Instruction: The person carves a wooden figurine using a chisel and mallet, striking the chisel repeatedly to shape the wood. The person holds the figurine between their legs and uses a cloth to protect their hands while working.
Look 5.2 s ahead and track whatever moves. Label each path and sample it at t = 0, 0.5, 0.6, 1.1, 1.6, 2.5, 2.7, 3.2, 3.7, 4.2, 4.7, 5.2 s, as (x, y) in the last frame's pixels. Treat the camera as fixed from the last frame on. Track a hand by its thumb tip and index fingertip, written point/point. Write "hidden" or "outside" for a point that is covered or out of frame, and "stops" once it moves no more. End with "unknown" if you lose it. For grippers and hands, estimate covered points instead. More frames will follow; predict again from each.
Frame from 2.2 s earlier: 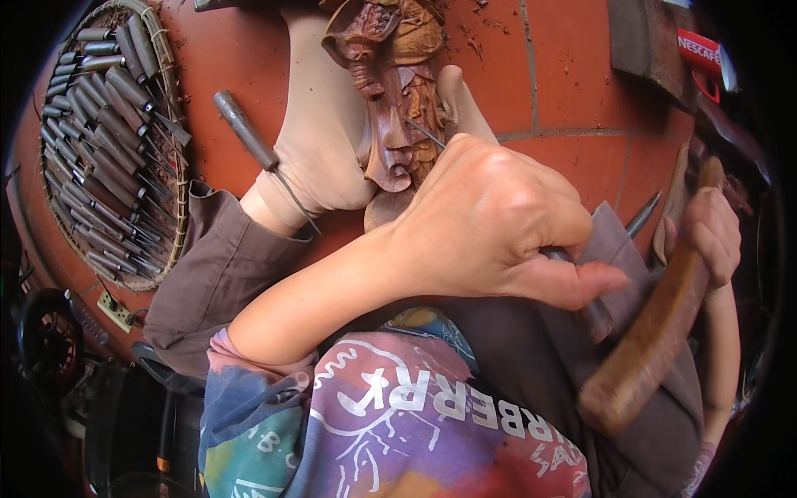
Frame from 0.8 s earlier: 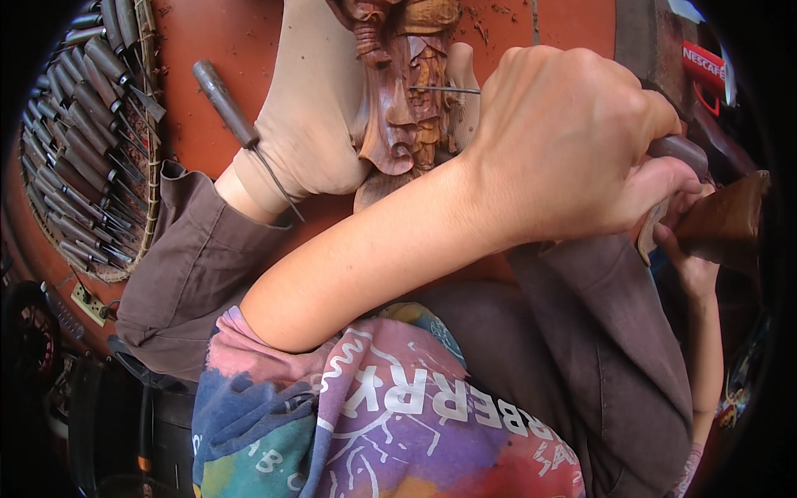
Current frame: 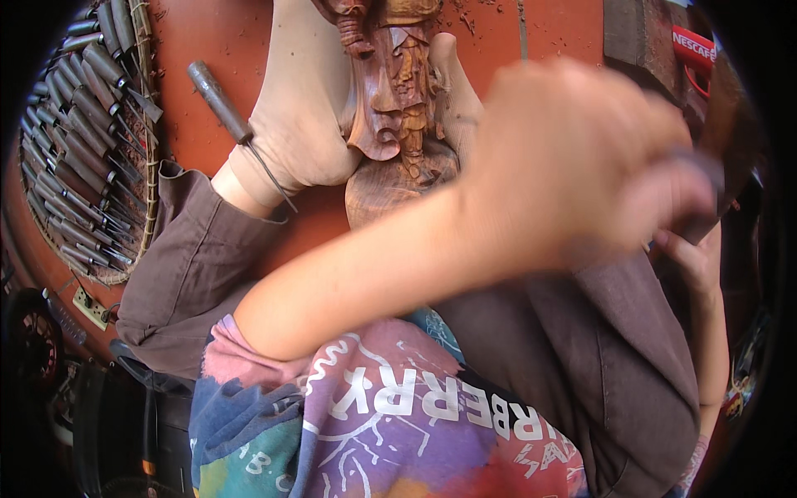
long wooden mallet: (720, 168) (662, 170) (633, 179) (632, 184) (697, 184) (724, 164) (724, 166) (728, 185) (756, 225) (735, 225) (724, 343) (635, 348)
flat-tipped chisel with dark handle: (691, 168) (207, 169) (205, 180) (204, 161) (207, 163) stops
curved-shank chisel with dark handle: (242, 132) (242, 132) (242, 132) (242, 132) outside (466, 78) (461, 74) (440, 58) (681, 70) (653, 150) (528, 218) (433, 200)
left hand: (682, 204)/(656, 162) (197, 128)/(201, 141) (195, 136)/(187, 152) (187, 109)/(161, 127) (342, 29)/outside (674, 113)/(621, 89) (674, 104)/(620, 84) (671, 78)/(621, 55) (720, 121)/(665, 50) (682, 200)/(651, 121) (651, 365)/(662, 313) (529, 330)/(474, 313)
right hand: (661, 235)/(670, 177) (652, 252)/(654, 218) (636, 252)/(628, 203) (638, 255)/(627, 213) (647, 253)/(654, 213) (663, 228)/(677, 192) (662, 227)/(675, 191) (672, 230)/(688, 183) (678, 236)/(706, 185) (665, 246)/(697, 186) (672, 249)/(706, 242) (654, 266)/(660, 289)

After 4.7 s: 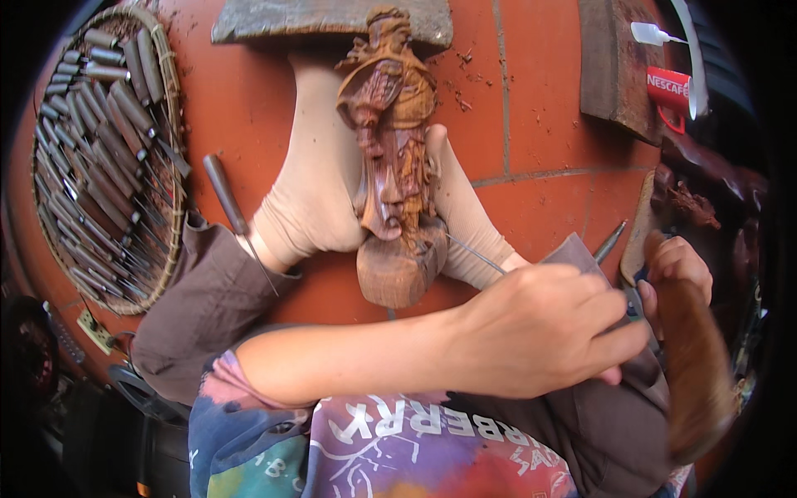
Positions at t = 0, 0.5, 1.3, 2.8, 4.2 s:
long wooden mallet: (691, 349) (600, 366) (591, 367) (611, 349) (587, 386)
curved-shank chisel with dark handle: (501, 270) (420, 261) (402, 256) (414, 209) (393, 300)
left hand: (610, 378)/(613, 337) (502, 361)/(457, 351) (518, 366)/(476, 335) (540, 284)/(503, 297) (498, 416)/(518, 372)
right hand: (633, 278)/(663, 268) (615, 296)/(618, 316) (603, 329)/(609, 316) (621, 271)/(639, 295) (611, 305)/(613, 337)

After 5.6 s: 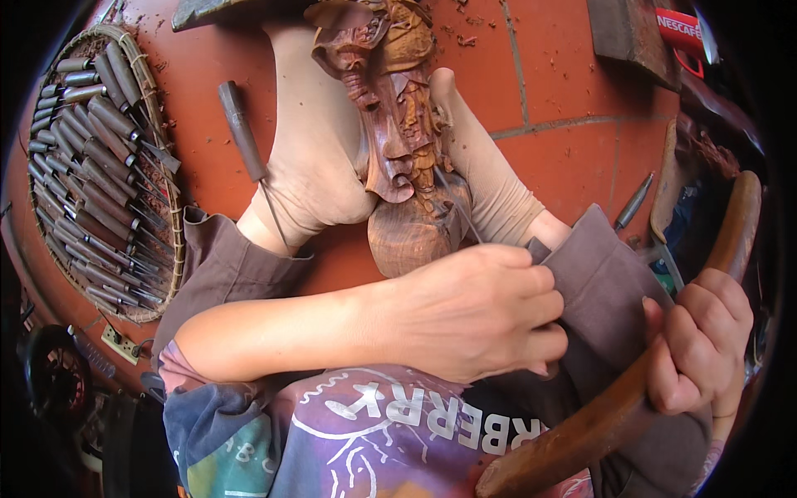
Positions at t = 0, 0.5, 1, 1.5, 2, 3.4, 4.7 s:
long wooden mallet: (629, 396) (615, 396) (613, 390) (613, 392) (611, 390) (621, 377) (640, 364)
flat-tipped chisel with dark handle: (476, 237) (448, 195) (442, 182) (446, 181) (442, 175) (428, 163) (436, 226)
left hand: (532, 369)/(539, 338) (514, 329)/(469, 304) (515, 310)/(469, 297) (514, 307)/(470, 295) (513, 303)/(469, 292) (519, 298)/(469, 290) (529, 357)/(473, 333)
right hand: (659, 293)/(660, 344) (642, 310)/(647, 332) (641, 298)/(649, 322) (640, 301)/(647, 320) (636, 297)/(648, 324) (664, 269)/(682, 312) (654, 278)/(680, 280)

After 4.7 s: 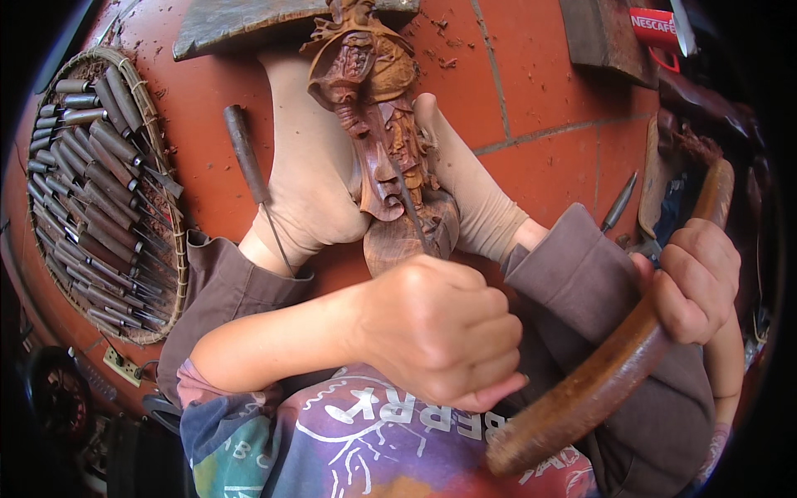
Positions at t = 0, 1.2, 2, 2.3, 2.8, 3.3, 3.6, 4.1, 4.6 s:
long wooden mallet: (629, 352) (639, 343) (647, 346) (717, 241) (703, 244) (702, 216) (700, 174) (703, 173) (674, 178)
flat-tipped chisel with dark handle: (425, 245) (422, 203) (415, 190) (479, 158) (430, 145) (417, 122) (412, 132) (445, 151) (446, 230)
left hand: (519, 357)/(465, 340) (523, 329)/(479, 303) (580, 317)/(521, 288) (661, 225)/(617, 181) (640, 182)/(585, 154) (625, 125)/(570, 103) (615, 133)/(560, 111) (637, 213)/(590, 180) (608, 298)/(597, 248)
right hand: (634, 271)/(658, 269) (622, 269)/(639, 248) (633, 269)/(644, 251) (633, 267)/(637, 227) (630, 249)/(652, 218) (649, 248)/(670, 204) (644, 237)/(657, 179) (641, 242)/(646, 197) (629, 260)/(636, 210)

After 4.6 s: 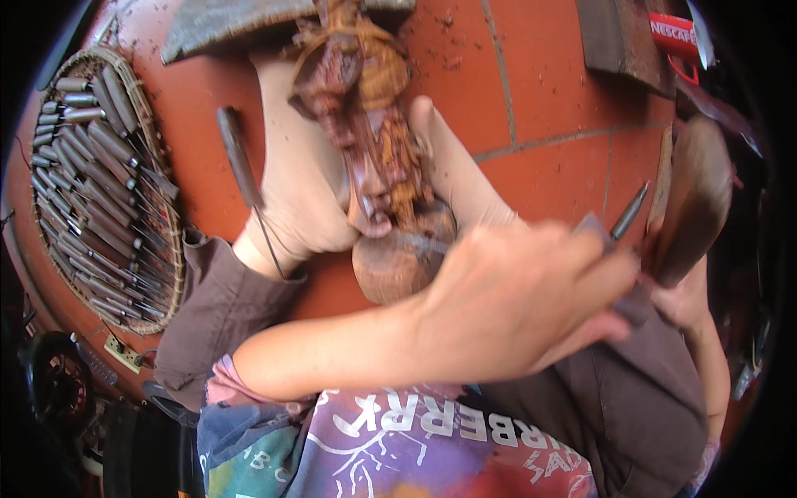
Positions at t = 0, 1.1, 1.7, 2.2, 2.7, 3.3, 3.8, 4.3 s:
long wooden mallet: (691, 205) (700, 232) (686, 214) (665, 349) (658, 361) (651, 359) (709, 228) (605, 411)
flat-tipped chisel with dark handle: (438, 247) (418, 171) (461, 250) (420, 228) (418, 215) (402, 197) (588, 354) (389, 269)
left hand: (603, 337)/(599, 283) (613, 221)/(590, 181) (608, 352)/(615, 299) (516, 370)/(469, 338) (500, 356)/(467, 331) (517, 345)/(477, 319) (537, 487)/(544, 459) (503, 399)/(504, 354)
right hand: (635, 286)/(648, 234) (634, 277)/(650, 246) (635, 276)/(636, 243) (637, 290)/(655, 268) (636, 305)/(654, 276) (640, 304)/(656, 271) (623, 305)/(623, 314) (635, 322)/(639, 361)

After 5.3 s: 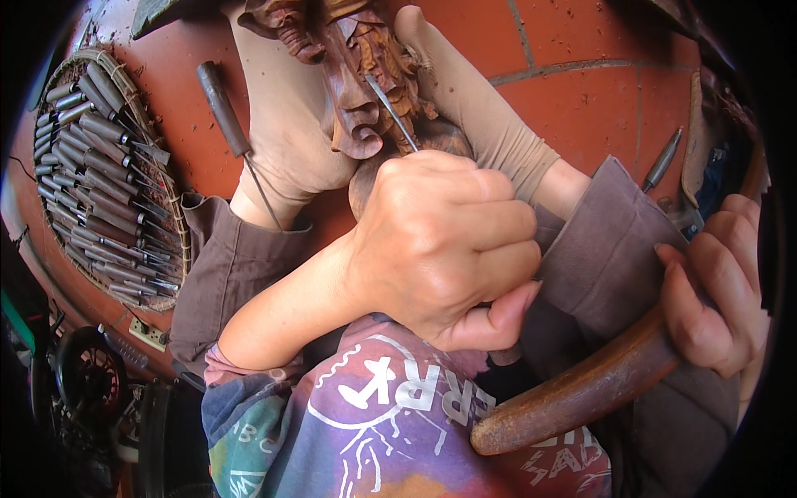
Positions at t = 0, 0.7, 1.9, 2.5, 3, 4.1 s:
long wooden mallet: (629, 359) (632, 355) (632, 355) (631, 355) (652, 367) (681, 332)
flat-tipped chisel with dark handle: (411, 142) (407, 139) (409, 141) (411, 140) (414, 104) (476, 108)
left hand: (521, 283)/(488, 263) (506, 279)/(479, 260) (506, 280)/(481, 263) (502, 278)/(483, 260) (586, 223)/(539, 227) (601, 281)/(560, 261)
right hand: (673, 261)/(681, 276) (672, 273)/(681, 266) (674, 280)/(684, 262) (675, 279)/(685, 258) (684, 246)/(693, 253) (716, 189)/(747, 217)

